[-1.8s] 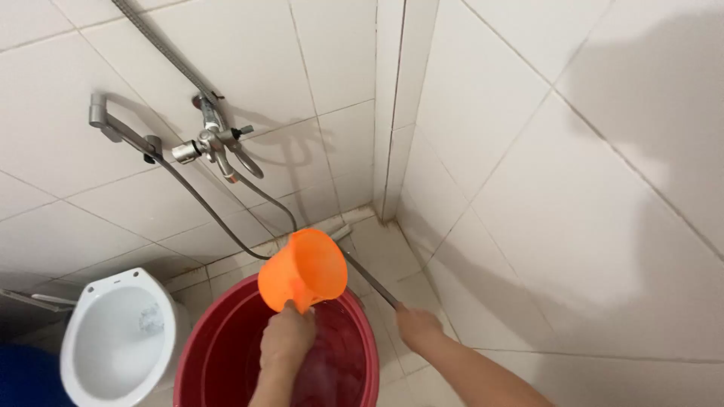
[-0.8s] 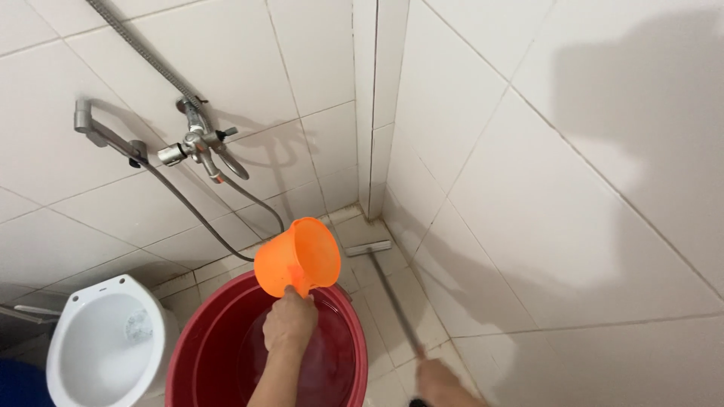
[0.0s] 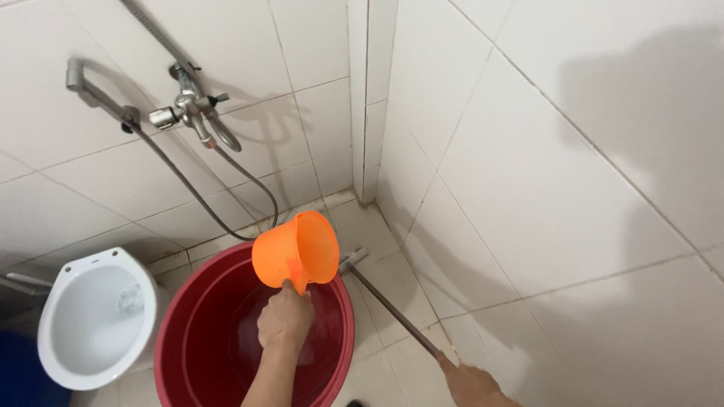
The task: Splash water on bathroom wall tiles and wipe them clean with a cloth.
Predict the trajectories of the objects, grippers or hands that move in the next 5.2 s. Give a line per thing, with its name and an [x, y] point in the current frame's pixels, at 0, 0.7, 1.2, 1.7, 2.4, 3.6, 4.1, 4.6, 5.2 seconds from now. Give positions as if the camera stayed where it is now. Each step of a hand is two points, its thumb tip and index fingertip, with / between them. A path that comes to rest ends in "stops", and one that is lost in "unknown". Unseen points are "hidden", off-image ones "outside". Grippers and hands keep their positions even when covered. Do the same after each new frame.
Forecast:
orange plastic water dipper: [296, 251] [326, 264] [328, 265] [322, 273] [173, 342] [244, 353] [199, 306] [208, 324] [176, 367]
long-handled floor brush: [398, 317] [389, 287] [401, 320] [379, 296] [375, 293] [445, 353] [435, 328] stops
large red bucket: [253, 333] [253, 333] [253, 333] [253, 333] [253, 333] [253, 333] [253, 333] [257, 344] [275, 336]
left hand: [307, 294]/[288, 291] [320, 305]/[300, 305] [315, 297]/[296, 299] [307, 314]/[294, 278] [254, 325]/[237, 329] [299, 341]/[295, 340] [261, 342]/[255, 346] [237, 343]/[220, 336] [267, 378]/[227, 342]
right hand: [462, 380]/[444, 352] [424, 331]/[411, 306] [437, 381]/[445, 357] [384, 291]/[385, 296] [392, 277]/[368, 271] [514, 290]/[515, 296] [413, 314]/[411, 314] [343, 362]/[372, 349] [357, 375]/[382, 354]

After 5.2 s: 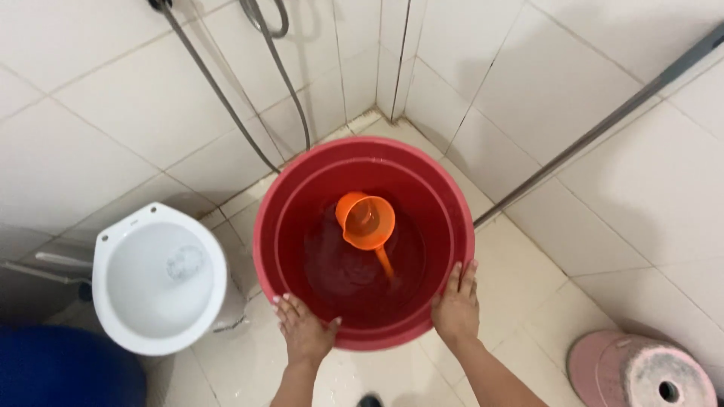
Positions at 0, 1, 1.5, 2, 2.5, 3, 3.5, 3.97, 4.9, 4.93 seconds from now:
orange plastic water dipper: [365, 222] [365, 222] [365, 222] [365, 222] [365, 222] [365, 222] [365, 222] [365, 222] [318, 250] [318, 251]
large red bucket: [363, 242] [337, 202] [331, 191] [362, 174] [282, 225] [282, 225] [282, 225] [227, 198] [280, 151] [280, 151]
left hand: [340, 321]/[284, 294] [338, 304]/[347, 293] [342, 287]/[351, 285] [373, 256]/[376, 244] [329, 292]/[301, 240] [205, 358]/[213, 295] outside/[138, 355] [144, 297]/[146, 240] [263, 227]/[255, 204] [266, 228]/[258, 205]
right hand: [438, 292]/[461, 263] [398, 273]/[405, 261] [397, 254]/[406, 246] [427, 214]/[432, 210] [407, 224]/[432, 219] [432, 307]/[451, 270] [451, 399]/[450, 332] [398, 258]/[404, 241] [357, 230]/[348, 216] [356, 230]/[347, 216]

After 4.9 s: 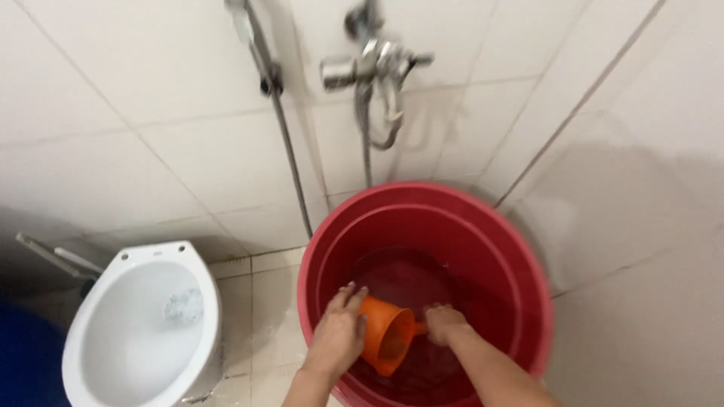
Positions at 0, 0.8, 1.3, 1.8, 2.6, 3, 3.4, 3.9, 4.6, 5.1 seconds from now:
orange plastic water dipper: [386, 335] [392, 302] [404, 319] [415, 277] outside outside hidden hidden hidden hidden
left hand: [362, 318]/[363, 288] [363, 328]/[353, 282] [373, 314]/[372, 280] [289, 358]/[275, 327] outside unknown
right hand: [433, 337]/[428, 313] [416, 287]/[423, 285] [423, 325]/[425, 313] [443, 278]/[440, 274] outside outside unknown

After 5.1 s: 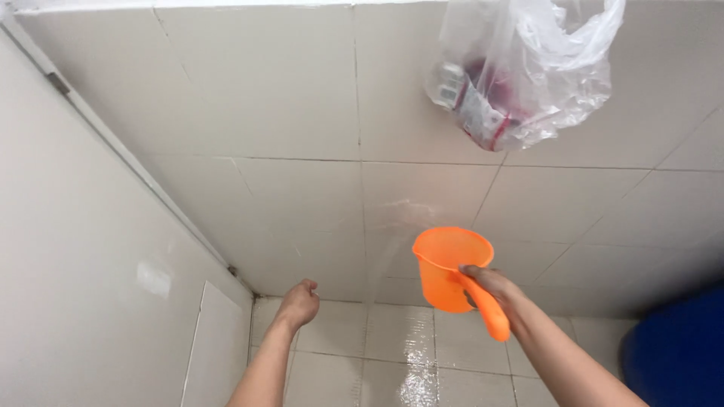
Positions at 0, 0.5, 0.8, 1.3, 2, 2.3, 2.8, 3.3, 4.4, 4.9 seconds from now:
orange plastic water dipper: [452, 268] [454, 323] [378, 334] [305, 270] [329, 298] [376, 274] [360, 317] [473, 287] [418, 315] [528, 376]
left hand: [312, 296]/[313, 283] [304, 296]/[308, 284] [276, 299]/[278, 287] [246, 274]/[252, 260] [289, 281]/[291, 268] [296, 283]/[299, 270] [346, 268]/[350, 253] [435, 275]/[438, 260] [429, 288]/[437, 280] [458, 311]/[469, 308]
right hand: [462, 265]/[461, 279] [463, 332]/[465, 333] [388, 338]/[390, 335] [309, 283]/[319, 285] [361, 293]/[360, 296] [409, 278]/[403, 277] [360, 327]/[360, 325] [521, 302]/[515, 302] [455, 330]/[447, 333] [550, 400]/[542, 391]

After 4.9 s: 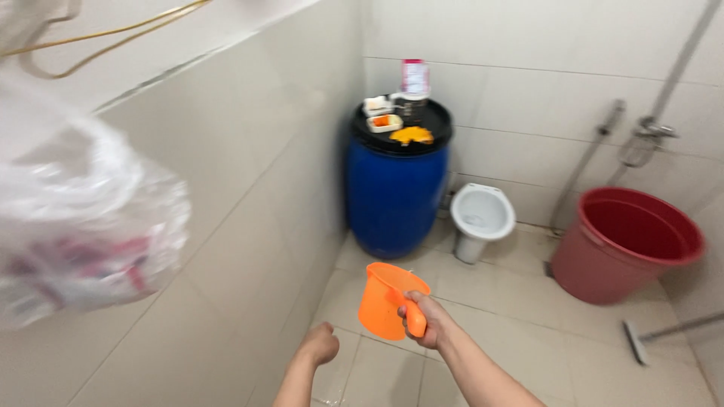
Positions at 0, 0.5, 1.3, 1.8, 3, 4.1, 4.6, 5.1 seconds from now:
orange plastic water dipper: [391, 301] [521, 322] [618, 259] [625, 226] [618, 237] [570, 274] [608, 231] [613, 169]
left hand: [329, 340]/[329, 328] [432, 303]/[426, 291] [536, 252]/[530, 243] [561, 211]/[556, 205] [654, 167]/[635, 157] [543, 224]/[533, 219] [548, 219]/[536, 214] [555, 187]/[541, 185]
right hand: [408, 293]/[402, 296] [543, 314]/[538, 315] [628, 261]/[617, 264] [634, 231]/[624, 236] [627, 245]/[623, 253] [574, 287]/[576, 290] [604, 248]/[604, 251] [623, 190]/[624, 194]

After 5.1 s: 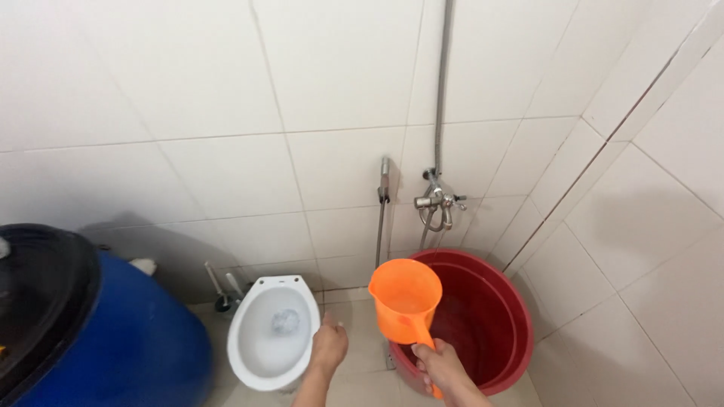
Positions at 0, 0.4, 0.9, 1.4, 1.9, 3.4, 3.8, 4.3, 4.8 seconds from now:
orange plastic water dipper: [405, 300] [335, 334] [308, 304] [306, 292] [312, 296] outside outside outside outside
left hand: [339, 328]/[328, 315] [284, 332]/[273, 319] [272, 299]/[266, 286] [275, 283]/[270, 275] [282, 288]/[278, 279] outside outside outside outside
right hand: [415, 348]/[419, 352] [352, 340]/[356, 352] [313, 320]/[311, 328] [316, 302]/[313, 312] [334, 302]/[325, 312] outside outside outside outside

